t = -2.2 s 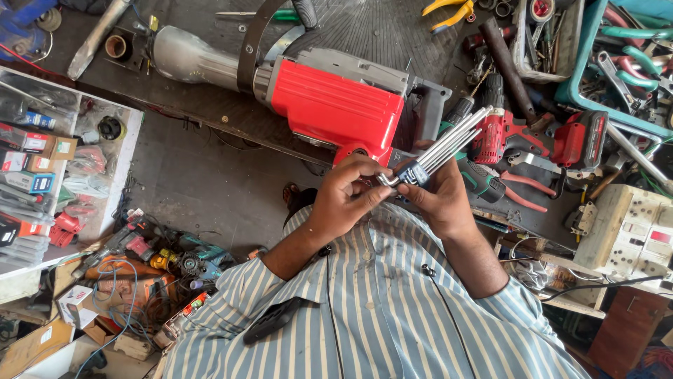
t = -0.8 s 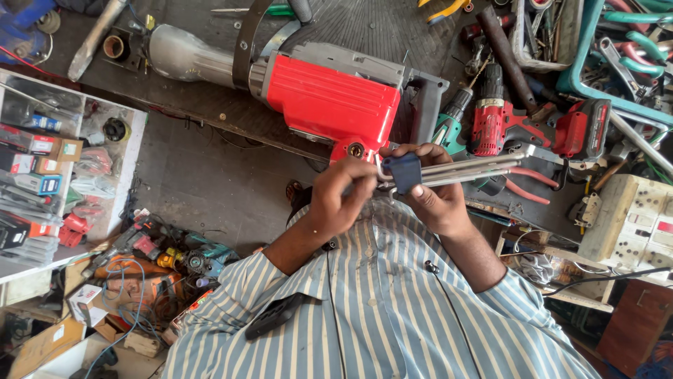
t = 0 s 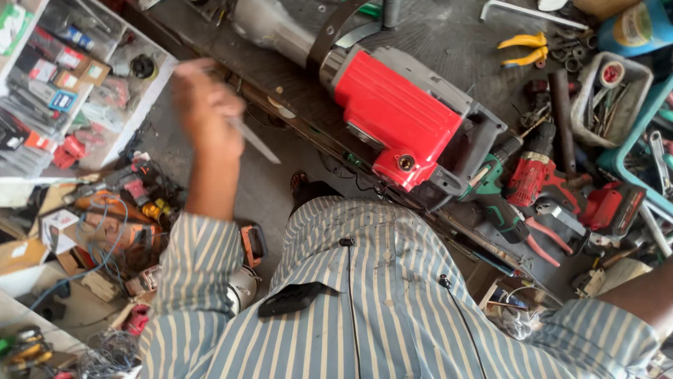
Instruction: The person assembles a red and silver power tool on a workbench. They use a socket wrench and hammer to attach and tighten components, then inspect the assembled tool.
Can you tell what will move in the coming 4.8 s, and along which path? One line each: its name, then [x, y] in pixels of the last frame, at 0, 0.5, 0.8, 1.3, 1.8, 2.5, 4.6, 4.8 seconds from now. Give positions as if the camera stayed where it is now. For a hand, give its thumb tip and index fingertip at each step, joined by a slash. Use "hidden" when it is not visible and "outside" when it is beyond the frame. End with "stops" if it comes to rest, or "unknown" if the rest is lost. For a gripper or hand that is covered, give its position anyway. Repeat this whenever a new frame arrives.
long silver hex key: [252, 139] [321, 81] [304, 126] [298, 128] [310, 112] [309, 106] [368, 10] [361, 11]
left hand: [208, 80]/[226, 78] [322, 79]/[321, 75] [325, 83]/[328, 84] [332, 83]/[336, 90] [297, 120]/[294, 144] [306, 101]/[308, 107] outside [360, 25]/outside

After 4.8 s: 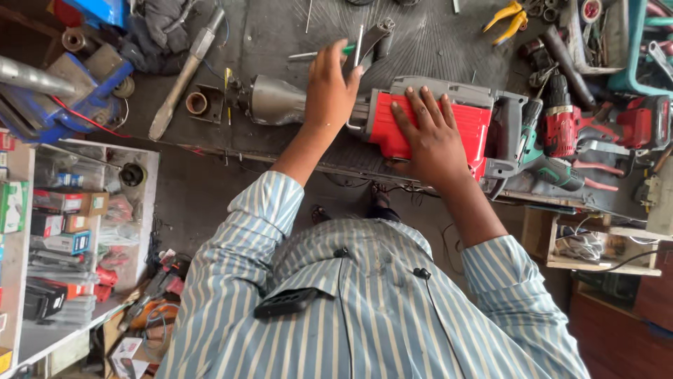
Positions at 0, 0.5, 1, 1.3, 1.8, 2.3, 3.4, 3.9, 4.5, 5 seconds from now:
long silver hex key: [357, 58] [354, 60] [320, 138] [334, 155] [334, 147] [341, 144] [345, 161] [341, 165] stops
left hand: [360, 69]/[348, 44] [358, 85]/[348, 70] [319, 144]/[336, 140] [335, 164]/[331, 159] [334, 151]/[343, 148] [342, 150]/[348, 145] [349, 157]/[342, 128] [347, 159]/[346, 123] [334, 186]/[341, 206] [339, 210]/[328, 171]
right hand: [392, 164]/[393, 101] [394, 164]/[391, 108] [393, 164]/[389, 106] [393, 165]/[390, 106] [394, 163]/[390, 106] [393, 164]/[391, 106] [393, 164]/[390, 104] [394, 164]/[391, 105] [369, 145]/[389, 78] [368, 144]/[387, 83]

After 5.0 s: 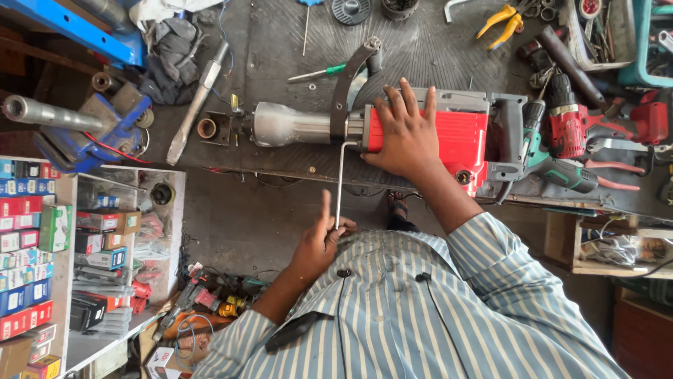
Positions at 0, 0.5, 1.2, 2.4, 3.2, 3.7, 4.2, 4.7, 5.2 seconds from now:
long silver hex key: [340, 184] [334, 153] [345, 70] [268, 63] [335, 95] [345, 86] [348, 82] [344, 58] [342, 54]
left hand: [340, 225]/[326, 188] [345, 154]/[340, 155] [349, 79]/[341, 64] [270, 57]/[280, 46] [334, 94]/[340, 106] [343, 86]/[346, 101] [347, 85]/[350, 101] [341, 52]/[345, 73] [338, 48]/[346, 82]
right hand: [365, 159]/[379, 99] [366, 158]/[379, 97] [366, 158]/[378, 98] [350, 57]/[373, 25] [383, 176]/[400, 123] [384, 172]/[392, 121] [384, 171]/[392, 119] [382, 171]/[392, 120] [401, 187]/[393, 129]

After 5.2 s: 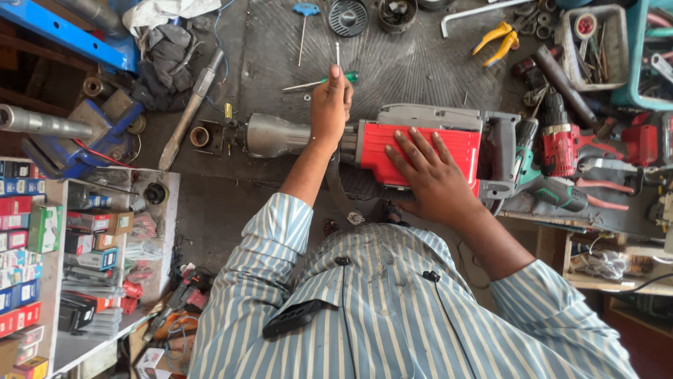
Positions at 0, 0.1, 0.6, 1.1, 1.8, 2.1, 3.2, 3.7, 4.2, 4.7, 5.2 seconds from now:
red and silver demolition hammer: [400, 147] [400, 147] [400, 147] [400, 147] [400, 147] [400, 147] [400, 147] [395, 145] [397, 132] [393, 118] [394, 120]
long silver hex key: [339, 72] [338, 71] [336, 46] [339, 93] [332, 86] [331, 80] [339, 84] [332, 83] [332, 83] [332, 83] [307, 120]
left hand: [334, 66]/[342, 98] [336, 71]/[345, 99] [341, 79]/[348, 92] [333, 93]/[344, 109] [333, 98]/[339, 97] [334, 100]/[334, 97] [338, 111]/[326, 107] [321, 133]/[313, 97] [298, 179]/[293, 141] [320, 185]/[296, 172] [315, 120]/[319, 112]
right hand: [394, 204]/[387, 147] [398, 204]/[390, 149] [314, 141]/[297, 126] [283, 86]/[291, 67] [273, 97]/[281, 75] [280, 76]/[283, 64] [506, 119]/[524, 100] [479, 147]/[512, 124] [479, 105]/[500, 75] [459, 55]/[465, 28] [395, 183]/[394, 165]

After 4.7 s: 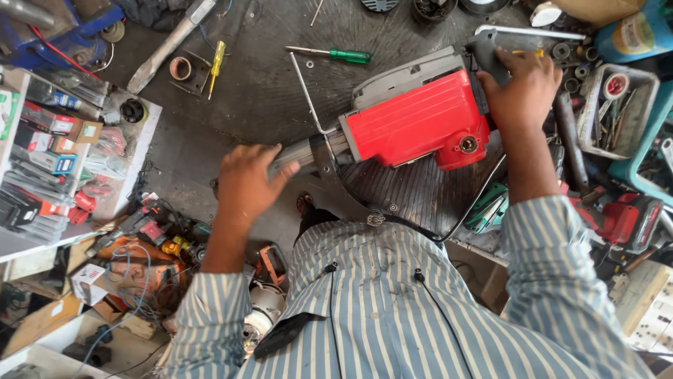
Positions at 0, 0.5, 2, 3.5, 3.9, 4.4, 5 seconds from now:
long silver hex key: [306, 95] [308, 93] [324, 137] [339, 186] [328, 171] [327, 153] [324, 152]
left hand: [298, 167]/[277, 146] [315, 96]/[322, 88] [327, 157]/[335, 156] [339, 169]/[340, 169] [326, 155]/[333, 158] [323, 143]/[331, 142] [329, 139]/[335, 146]
right hand: [486, 77]/[503, 51] [374, 192]/[378, 175] [345, 203]/[354, 193] [339, 147]/[341, 113] [338, 145]/[340, 112] [338, 145]/[340, 111] [347, 166]/[341, 110]

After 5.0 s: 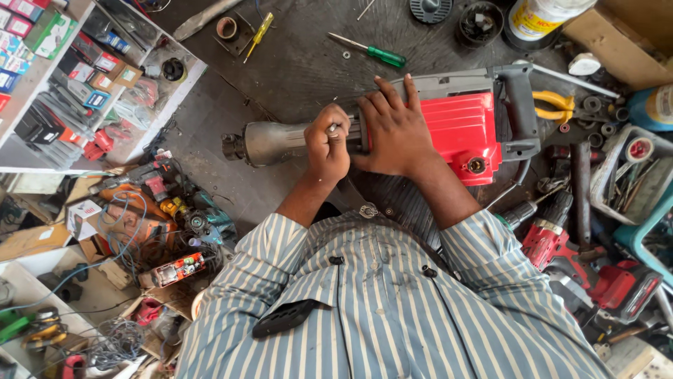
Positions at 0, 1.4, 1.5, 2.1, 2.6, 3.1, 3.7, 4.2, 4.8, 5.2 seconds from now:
red and silver demolition hammer: [410, 128] [415, 131] [416, 131] [416, 132] [423, 130] [405, 129] [397, 113] [415, 133] stops
long silver hex key: [333, 130] [336, 69] [338, 69] [342, 87] [319, 74] [322, 45] stops
silver tubular socket wrench: [665, 311] [665, 311] [665, 311] [665, 311] [665, 311] [665, 311] [665, 311] [663, 301] [559, 357] [411, 281]
left hand: [342, 117]/[347, 129] [362, 84]/[343, 75] [359, 82]/[341, 80] [365, 98]/[347, 97] [336, 98]/[324, 98] [294, 115]/[295, 103] [287, 164]/[270, 130] [344, 232]/[348, 231] [488, 355]/[496, 310] [425, 271]/[424, 265]
right hand: [354, 158]/[363, 101] [359, 158]/[364, 99] [358, 159]/[364, 98] [357, 155]/[362, 97] [357, 165]/[357, 99] [405, 220]/[419, 196] [657, 315]/outside [650, 305]/[662, 301] [613, 350]/[613, 335] [657, 291]/outside

